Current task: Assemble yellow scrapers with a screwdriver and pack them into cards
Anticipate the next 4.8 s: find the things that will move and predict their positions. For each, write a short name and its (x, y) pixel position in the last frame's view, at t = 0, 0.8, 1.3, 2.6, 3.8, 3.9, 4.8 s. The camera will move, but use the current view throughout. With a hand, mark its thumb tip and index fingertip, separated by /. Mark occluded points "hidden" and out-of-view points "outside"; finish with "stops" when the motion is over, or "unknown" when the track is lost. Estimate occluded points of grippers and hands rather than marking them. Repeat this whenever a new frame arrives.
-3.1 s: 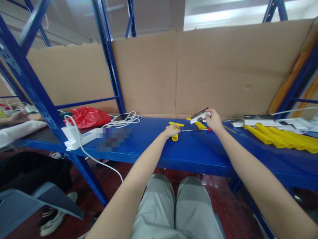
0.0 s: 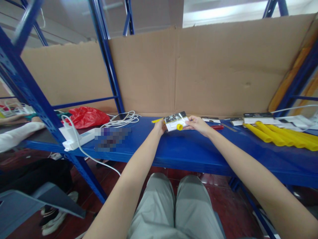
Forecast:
yellow scraper: (177, 126) hidden hidden (191, 133) stops
right hand: (184, 122)/(187, 120) (183, 123)/(185, 122) (184, 123)/(185, 122) (189, 119)/(189, 119) (184, 133)/(178, 124) (184, 132)/(178, 124) (185, 130)/(177, 127)

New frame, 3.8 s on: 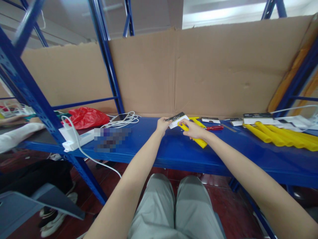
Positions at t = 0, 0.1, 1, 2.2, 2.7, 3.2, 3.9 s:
black and white packaging card: (178, 119) (178, 120) (178, 121) hidden (260, 117) hidden hidden

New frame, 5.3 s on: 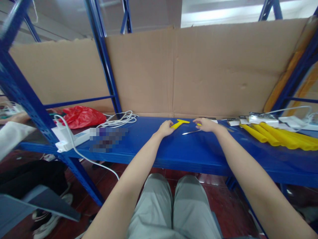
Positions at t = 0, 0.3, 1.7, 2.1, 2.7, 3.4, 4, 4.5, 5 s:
red-handled screwdriver: (200, 131) (204, 129) hidden hidden (230, 133) stops
metal scraper blade: (229, 129) (229, 129) (229, 129) (229, 129) (225, 127) (225, 126) (210, 119) (198, 130) (199, 131)
right hand: (196, 127)/(191, 123) (209, 130)/(203, 130) unknown

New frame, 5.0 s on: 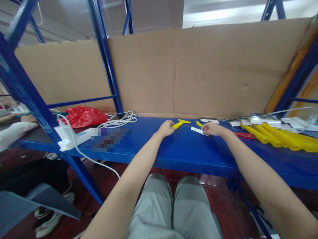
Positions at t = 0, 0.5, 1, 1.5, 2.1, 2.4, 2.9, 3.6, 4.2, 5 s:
metal scraper blade: (199, 131) (197, 130) (189, 131) (188, 131) (187, 131) (187, 131) (187, 131) (186, 132) (195, 121) (192, 122)
left hand: (173, 127)/(174, 126) (173, 127)/(174, 126) (181, 129)/(181, 129) (180, 131)/(180, 131) (178, 131)/(180, 130) (178, 130)/(180, 130) (179, 130)/(180, 131) (177, 129)/(179, 131) (170, 128)/(168, 125) (172, 129)/(176, 125)
right hand: (206, 133)/(201, 133) (202, 131)/(201, 133) (191, 134)/(193, 134) (190, 133)/(193, 134) (190, 134)/(192, 135) (191, 134)/(193, 135) (191, 134)/(192, 134) (190, 136)/(192, 136) (199, 124)/(199, 126) (194, 127)/(195, 128)

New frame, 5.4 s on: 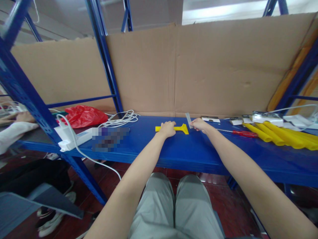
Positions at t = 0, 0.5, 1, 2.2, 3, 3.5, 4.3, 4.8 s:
metal scraper blade: (189, 121) (188, 119) (187, 122) (187, 125) (186, 126) (190, 125) (189, 122) (189, 128)
left hand: (172, 129)/(176, 125) (178, 130)/(184, 129) (177, 128)/(183, 124) (177, 127)/(184, 119) (179, 129)/(186, 126) (181, 128)/(190, 125) (180, 127)/(189, 121) (183, 130)/(188, 127)
right hand: (189, 122)/(191, 124) (188, 122)/(189, 125) (186, 125)/(188, 127) (185, 130)/(189, 130) (187, 125)/(189, 127) (186, 120)/(187, 122) (190, 113)/(189, 120) (207, 123)/(205, 124)

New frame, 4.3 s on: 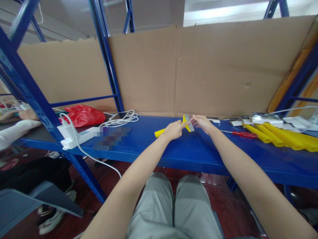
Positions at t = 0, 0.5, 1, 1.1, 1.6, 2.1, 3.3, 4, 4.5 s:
metal scraper blade: (189, 123) (189, 128) (190, 131) (190, 131) (190, 132) (190, 132) (189, 132) (188, 125) (188, 123)
small yellow clamp plate: hidden (201, 124) (201, 124) (201, 124) (202, 124) (200, 124) (198, 118) (196, 121) (194, 121)
left hand: (181, 127)/(189, 122) (183, 130)/(188, 128) (184, 132)/(188, 130) (185, 132)/(188, 131) (185, 133)/(188, 133) (185, 134)/(188, 133) (183, 133)/(186, 133) (180, 128)/(186, 125) (179, 127)/(186, 124)
right hand: (191, 114)/(189, 121) (207, 124)/(205, 125) (201, 124)/(203, 126) (201, 125)/(203, 126) (202, 127)/(205, 126) (200, 126)/(204, 124) (199, 115)/(197, 116) (189, 122)/(193, 121) (185, 125)/(189, 126)

